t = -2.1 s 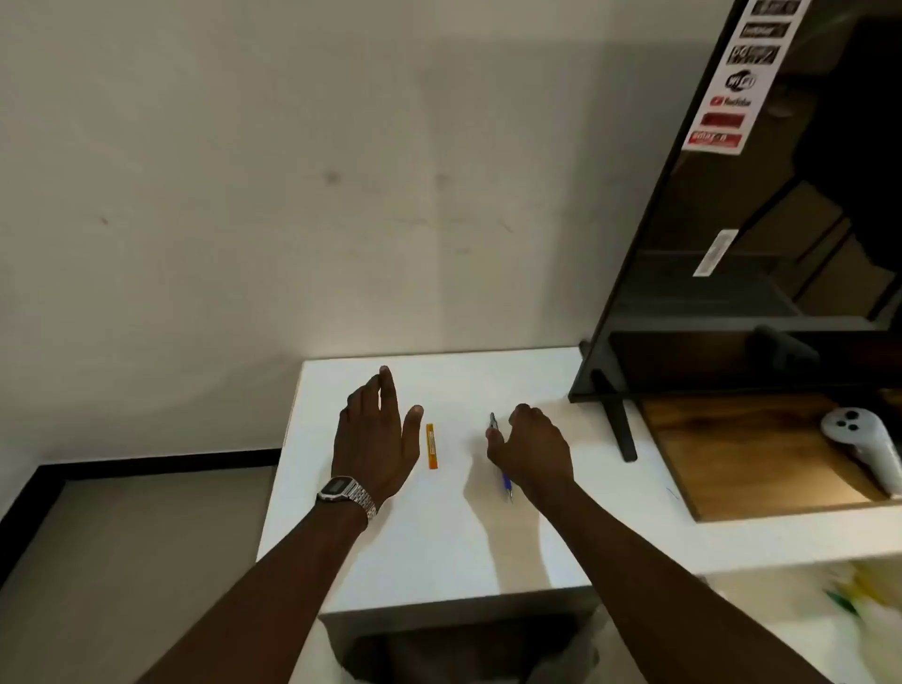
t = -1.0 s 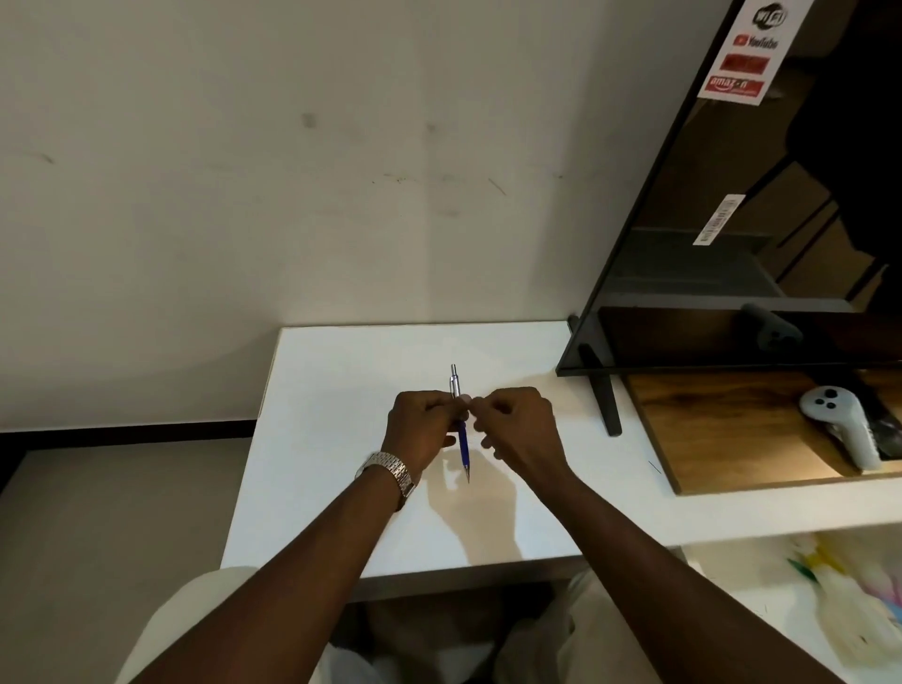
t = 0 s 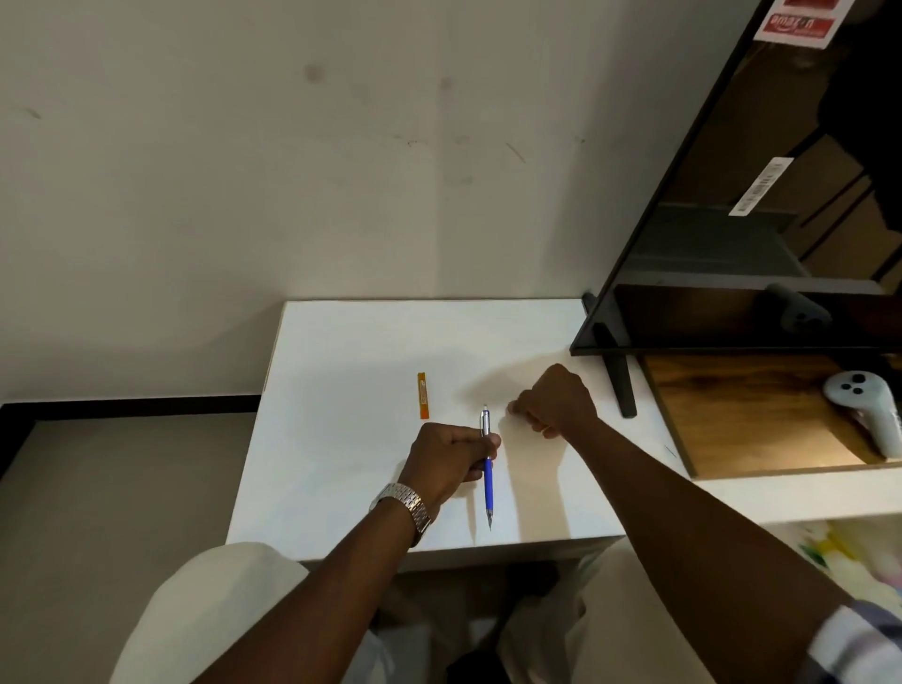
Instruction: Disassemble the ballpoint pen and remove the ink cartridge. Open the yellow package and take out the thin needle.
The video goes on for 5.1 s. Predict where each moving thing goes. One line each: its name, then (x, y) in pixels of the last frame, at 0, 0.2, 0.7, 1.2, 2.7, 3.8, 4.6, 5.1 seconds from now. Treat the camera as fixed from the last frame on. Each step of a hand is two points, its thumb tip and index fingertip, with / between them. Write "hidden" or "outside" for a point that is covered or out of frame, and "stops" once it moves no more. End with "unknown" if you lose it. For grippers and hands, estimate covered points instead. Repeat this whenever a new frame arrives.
blue and silver pen: (488, 464) (482, 465) (484, 470) (488, 479) (482, 452) (483, 443) (470, 426) (470, 426)
tiny pen plug: (485, 406) (479, 409) (485, 413) (492, 424) (501, 383) stops
left hand: (495, 438)/(493, 446) (489, 439)/(486, 447) (494, 441)/(491, 448) (497, 451)/(495, 460) (486, 430)/(489, 441) (486, 436)/(479, 446) (401, 405)/(406, 408) (422, 408)/(428, 410)
right hand: (511, 408)/(528, 418) (508, 416)/(529, 423) (508, 391)/(519, 404) (503, 396)/(497, 398) (492, 435)/(481, 436) (479, 402)/(481, 407) (421, 409)/(434, 402) (423, 429)/(441, 449)

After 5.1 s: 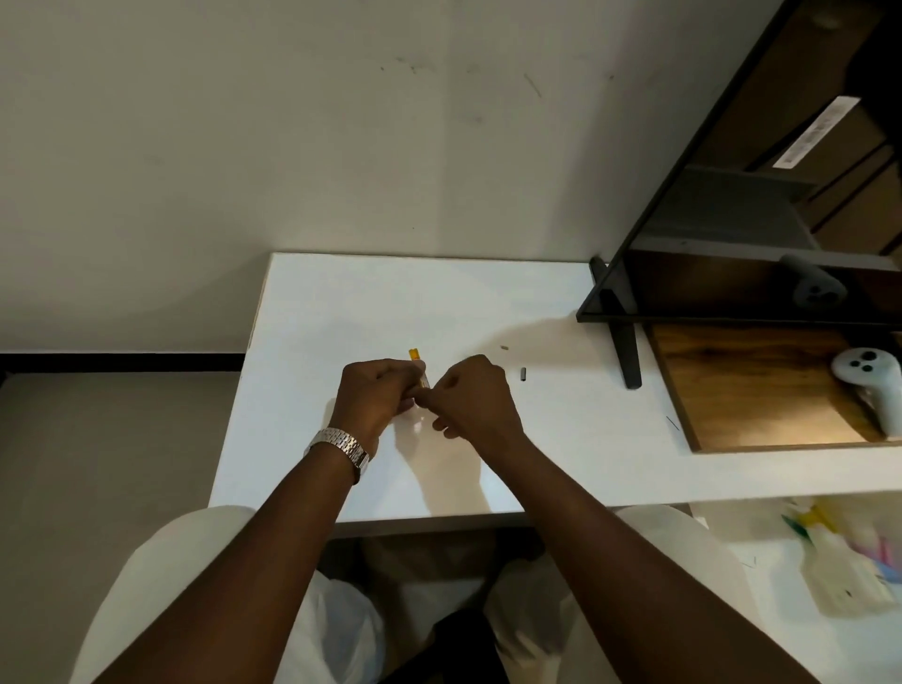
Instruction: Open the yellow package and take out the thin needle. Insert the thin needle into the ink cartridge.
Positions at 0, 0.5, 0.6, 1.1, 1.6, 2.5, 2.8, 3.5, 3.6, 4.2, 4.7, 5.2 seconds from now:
blue and silver pen: (480, 392) (480, 392) (480, 392) (480, 392) (480, 392) (480, 392) (480, 392) (493, 389) (502, 388) (516, 386) (514, 381) (505, 376)
slim yellow case: (420, 371) (413, 366) (402, 361) (414, 374) (430, 363) (391, 383) stops
thin dark needle: hidden hidden hidden hidden hidden (463, 369) (503, 345) (529, 326) (542, 314) (534, 298) (522, 308) hidden
left hand: (420, 371)/(426, 373) (410, 361)/(414, 360) (400, 357)/(401, 354) (411, 370)/(413, 366) (426, 357)/(432, 360) (396, 377)/(391, 380) (435, 357)/(424, 370) (493, 376)/(485, 373) (498, 380)/(491, 375) (515, 381)/(508, 376) (514, 373)/(502, 367) (504, 370)/(495, 364)
right hand: (420, 394)/(439, 414) (422, 412)/(426, 422) (426, 420)/(426, 430) (434, 418)/(439, 435) (436, 396)/(424, 389) (473, 391)/(468, 384) (513, 369)/(508, 366) (532, 352)/(525, 344) (539, 335)/(534, 334) (526, 316)/(517, 327) (520, 328)/(511, 339) (523, 337)/(505, 331)

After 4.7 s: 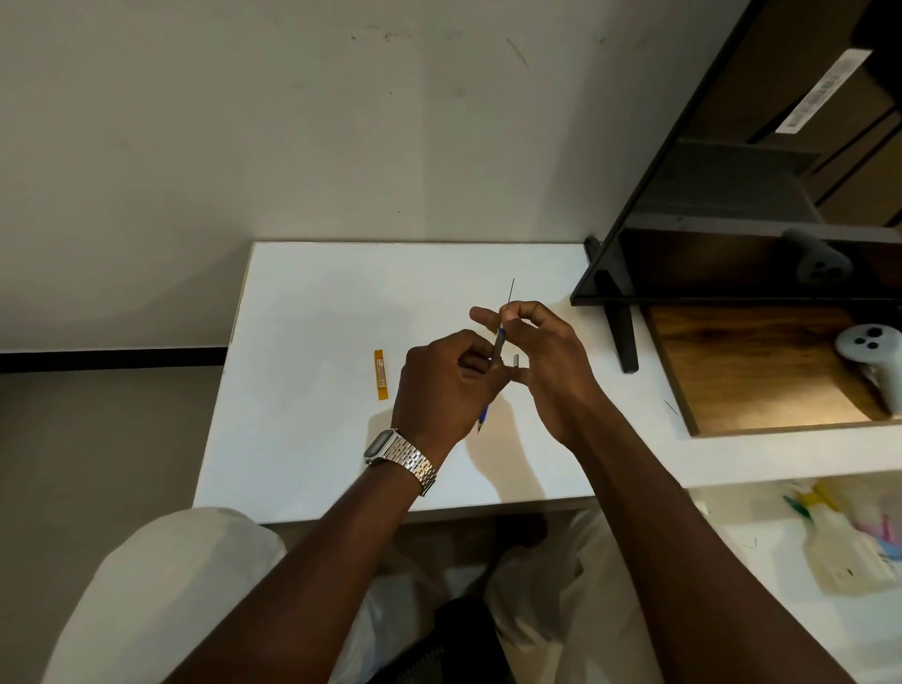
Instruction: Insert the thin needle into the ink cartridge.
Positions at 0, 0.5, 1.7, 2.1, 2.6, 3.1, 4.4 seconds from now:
blue and silver pen: (492, 374) (483, 368) (462, 375) stops
small silver pen cap: (516, 361) (516, 361) (516, 361) (516, 361) (516, 361) hidden (486, 321)
left hand: (503, 361)/(491, 355) (493, 358)/(483, 353) (475, 367)/(467, 361) stops
right hand: (508, 314)/(498, 326) (512, 323)/(494, 317) (503, 316)/(495, 316) (497, 324)/(481, 319) (504, 326)/(486, 305) (509, 358)/(525, 349) (501, 317)/(486, 312)

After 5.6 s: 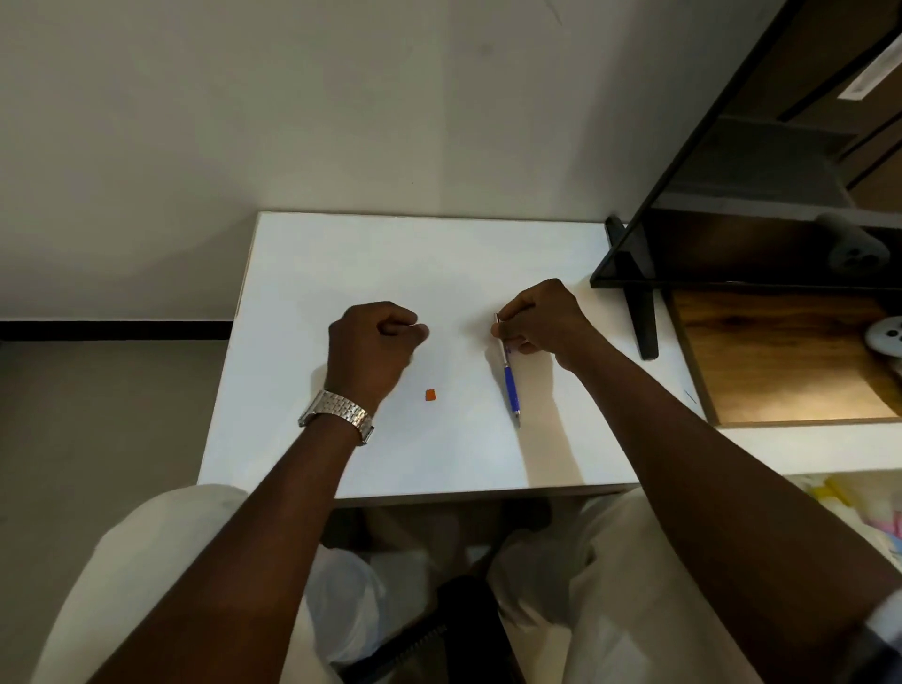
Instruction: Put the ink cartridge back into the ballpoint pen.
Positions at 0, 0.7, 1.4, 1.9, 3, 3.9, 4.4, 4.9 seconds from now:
blue and silver pen: (509, 371) (502, 355) (493, 336) (493, 336) (493, 336) (493, 336) (493, 336) (491, 351)
slim yellow case: hidden (389, 343) (391, 321) (401, 320) (407, 317) (408, 347) (407, 347) hidden
small silver pen cap: hidden hidden (495, 321) (495, 321) (495, 321) (495, 321) (495, 311) (495, 302)
small orange case cap: (430, 395) (430, 395) hidden hidden (424, 342) (411, 361) (404, 371) hidden
left hand: (422, 332)/(412, 328) (394, 343)/(380, 357) (402, 318)/(390, 319) (412, 319)/(401, 322) (417, 316)/(402, 316) (408, 352)/(408, 352) (408, 349)/(404, 350) (459, 335)/(451, 329)
right hand: (497, 336)/(507, 328) (432, 363)/(448, 361) (421, 370)/(421, 374) (424, 351)/(425, 338) (427, 355)/(445, 345) (406, 367)/(421, 370) (477, 322)/(485, 322) (497, 332)/(498, 323)

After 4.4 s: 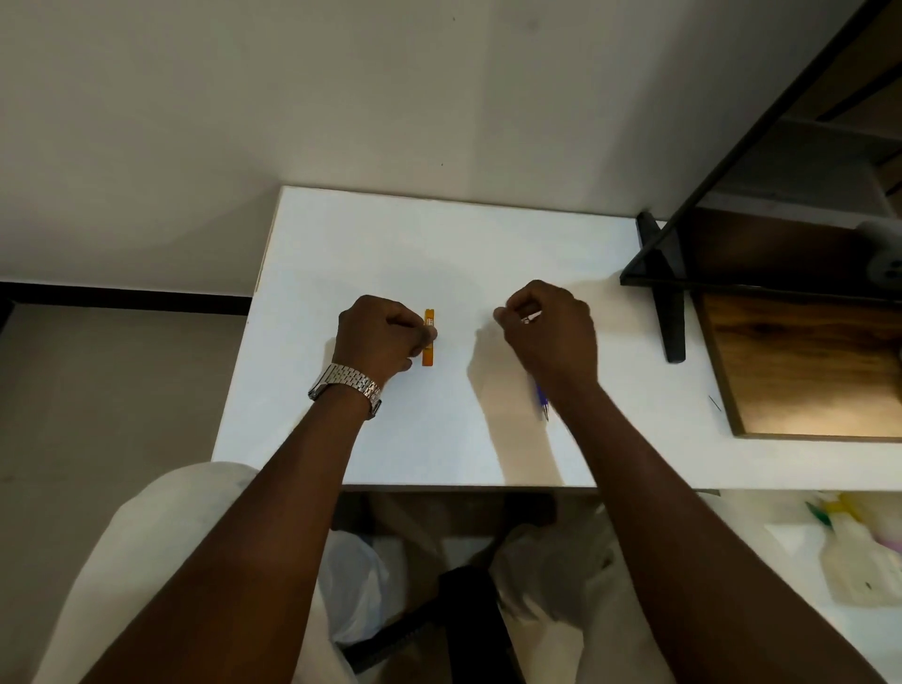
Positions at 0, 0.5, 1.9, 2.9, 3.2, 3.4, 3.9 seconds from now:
blue and silver pen: (536, 364) (521, 346) (540, 276) (494, 351) stops
small silver pen cap: (524, 305) (525, 295) (562, 193) (499, 303) (493, 302) (493, 303) hidden
left hand: (429, 338)/(426, 339) (485, 327)/(477, 321) (528, 315)/(531, 291) (500, 364)/(488, 371) (499, 364)/(485, 376) (501, 366)/(484, 377) (495, 298)/(484, 284)
right hand: (503, 314)/(510, 315) (522, 326)/(523, 317) (558, 245)/(557, 183) (503, 336)/(502, 336) (504, 338)/(500, 339) (504, 338)/(498, 338) (534, 280)/(530, 263)

